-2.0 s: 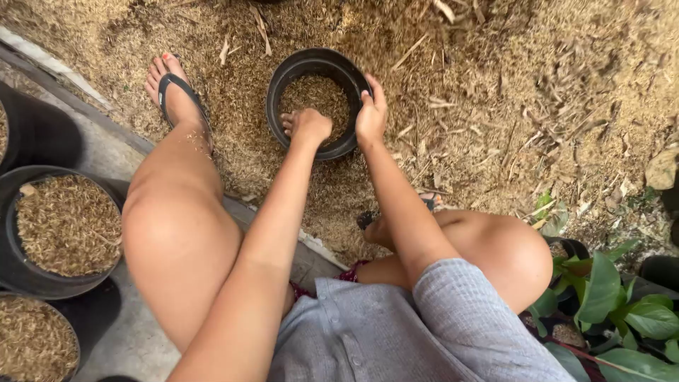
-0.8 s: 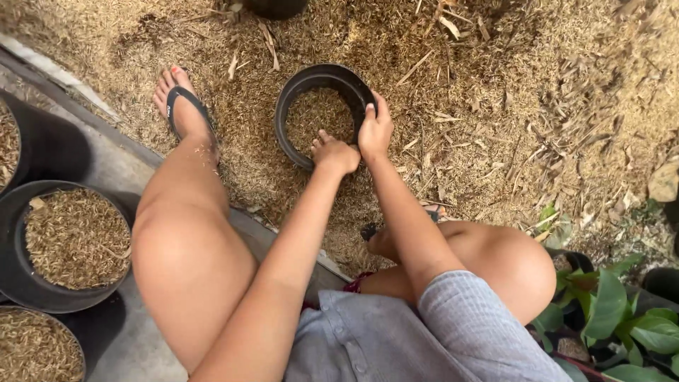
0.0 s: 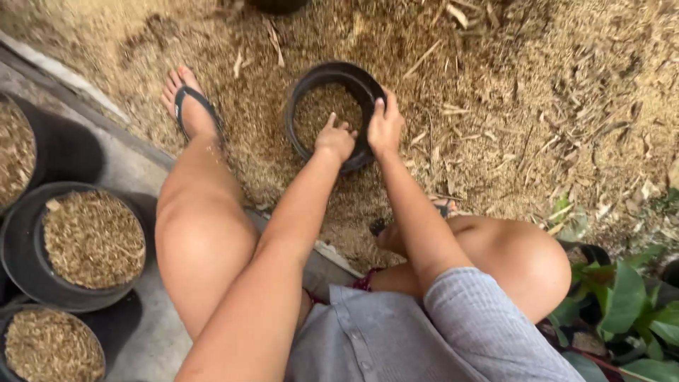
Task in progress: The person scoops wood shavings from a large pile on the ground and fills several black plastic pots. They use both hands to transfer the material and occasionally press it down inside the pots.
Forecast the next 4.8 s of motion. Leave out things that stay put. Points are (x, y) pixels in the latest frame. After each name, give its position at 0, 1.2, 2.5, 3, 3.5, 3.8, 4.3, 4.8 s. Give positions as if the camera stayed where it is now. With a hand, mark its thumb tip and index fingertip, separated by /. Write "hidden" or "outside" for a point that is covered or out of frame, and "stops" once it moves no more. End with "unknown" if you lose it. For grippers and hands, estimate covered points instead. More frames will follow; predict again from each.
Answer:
black plastic pot: (335, 117) (330, 121) (330, 119) (328, 126) (331, 122) (329, 129) stops
left hand: (344, 140)/(352, 137) (299, 105)/(296, 101) (277, 115)/(276, 111) (280, 117)/(274, 118) (286, 111)/(275, 112) (282, 120)/(275, 118) (281, 114)/(281, 113) (283, 111)/(279, 112)
right hand: (382, 99)/(379, 85) (338, 110)/(332, 115) (313, 136)/(311, 147) (292, 152)/(298, 163) (326, 155)/(336, 155) (310, 170)/(308, 167) (310, 156)/(304, 130) (309, 125)/(309, 124)

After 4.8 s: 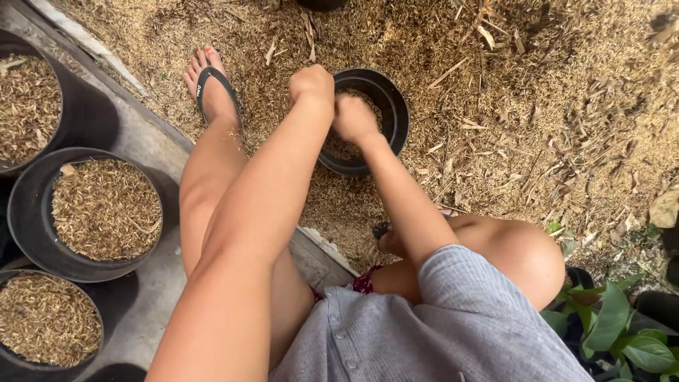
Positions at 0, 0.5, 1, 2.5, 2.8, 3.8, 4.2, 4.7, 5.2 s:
black plastic pot: (359, 121) (357, 117) (357, 117) (417, 4) outside (376, 46) (372, 103) (358, 106) (358, 106)
handful of wood shavings: hidden hidden hidden hidden hidden (444, 81) (466, 81) (402, 97) (393, 106)
left hand: (314, 97)/(309, 98) (301, 104)/(303, 96) (315, 114)/(321, 108) (345, 7)/(349, 13) (344, 15)/(348, 17) (316, 47)/(322, 39) (327, 110)/(328, 88) (420, 137)/(386, 62) (356, 109)/(362, 103)
right hand: (336, 115)/(336, 114) (366, 120)/(361, 121) (389, 69)/(376, 58) (367, 94)/(389, 64) (355, 109)/(373, 74) (429, 80)/(438, 71) (486, 69)/(482, 44) (419, 88)/(402, 79) (419, 91)/(390, 87)

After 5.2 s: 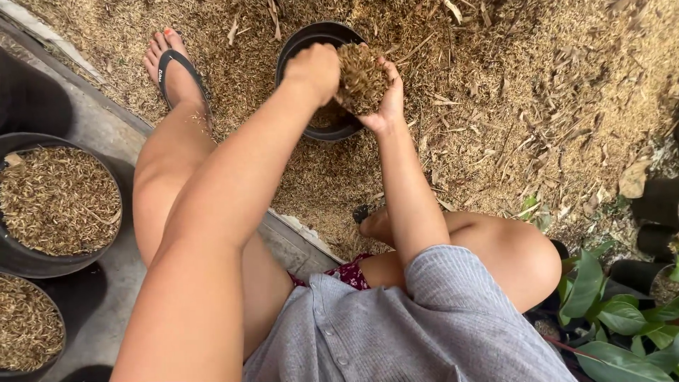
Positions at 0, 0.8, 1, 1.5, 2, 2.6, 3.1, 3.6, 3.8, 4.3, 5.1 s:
handful of wood shavings: (360, 77) (332, 75) hidden hidden hidden hidden hidden hidden hidden hidden hidden
left hand: (321, 82)/(328, 76) (266, 34)/(264, 15) (264, 42)/(265, 5) (279, 66)/(275, 58) (278, 59)/(279, 59) (277, 60)/(282, 55) (272, 64)/(279, 27) (268, 68)/(281, 28) (259, 72)/(278, 30) (269, 77)/(281, 33) (287, 83)/(281, 39)
right hand: (383, 59)/(355, 59) (360, 41)/(347, 53) (352, 57)/(351, 45) (330, 79)/(345, 57) (323, 80)/(335, 74) (328, 86)/(328, 65) (326, 68)/(314, 56) (297, 73)/(284, 54) (303, 99)/(278, 81) (312, 115)/(281, 105) (286, 108)/(297, 132)

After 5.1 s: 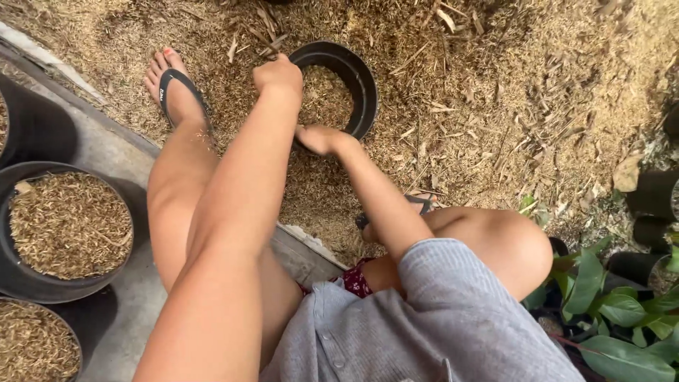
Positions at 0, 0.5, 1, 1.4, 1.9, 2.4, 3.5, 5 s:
left hand: (288, 97)/(281, 55) (282, 87)/(280, 68) (282, 88)/(281, 74) (279, 92)/(277, 72) (279, 90)/(280, 71) (273, 94)/(276, 84) (260, 86)/(282, 47) (332, 114)/(321, 90)
right hand: (289, 123)/(300, 144) (313, 103)/(317, 117) (332, 118)/(334, 127) (330, 122)/(315, 92) (308, 102)/(296, 84) (315, 112)/(314, 115) (288, 96)/(275, 100) (360, 110)/(353, 94)

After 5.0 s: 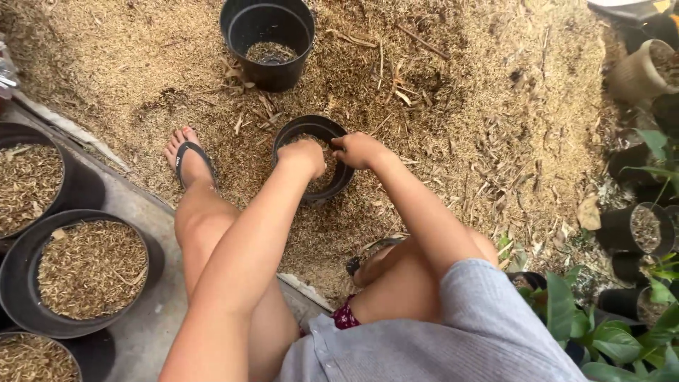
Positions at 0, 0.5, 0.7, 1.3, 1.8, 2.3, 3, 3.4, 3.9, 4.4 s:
black plastic pot: (314, 159) (314, 155) (315, 154) (315, 155) (315, 155) (319, 150) (318, 155) (324, 138) (327, 127) (315, 147)
left hand: (314, 163)/(305, 146) (325, 182)/(313, 171) (322, 179)/(315, 170) (329, 200)/(326, 166) (328, 199)/(321, 173) (341, 188)/(328, 182) (336, 193)/(326, 190) (356, 167)/(333, 168) (369, 140)/(344, 156) (367, 154)/(335, 132)
right hand: (336, 158)/(330, 147) (330, 176)/(326, 157) (326, 179)/(325, 158) (325, 180)/(328, 167) (334, 183)/(331, 171) (340, 173)/(337, 168) (364, 122)/(349, 104) (334, 87)/(335, 65) (331, 69)/(338, 42) (323, 98)/(326, 57)

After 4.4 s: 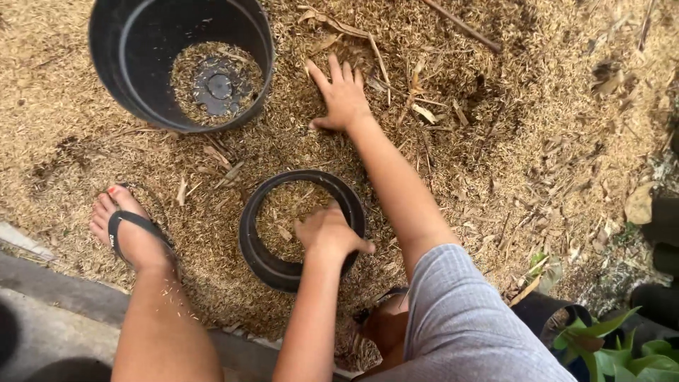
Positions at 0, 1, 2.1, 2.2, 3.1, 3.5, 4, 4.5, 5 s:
black plastic pot: (301, 230) (311, 250) (306, 294) (310, 294) (304, 291) (310, 295) (310, 296) (312, 294) (312, 287)
left hand: (379, 251)/(328, 201) (389, 209)/(303, 175) (262, 279)/(262, 261) (265, 278)/(270, 258) (256, 281)/(260, 253) (262, 285)/(270, 265) (258, 283)/(264, 264) (261, 283)/(267, 265) (244, 281)/(263, 256)
right hand: (308, 128)/(306, 62) (342, 150)/(356, 98) (313, 284)/(313, 257) (296, 295)/(284, 272) (364, 250)/(376, 219) (327, 280)/(324, 278) (299, 304)/(294, 287) (283, 278)/(299, 238) (301, 292)/(271, 266)

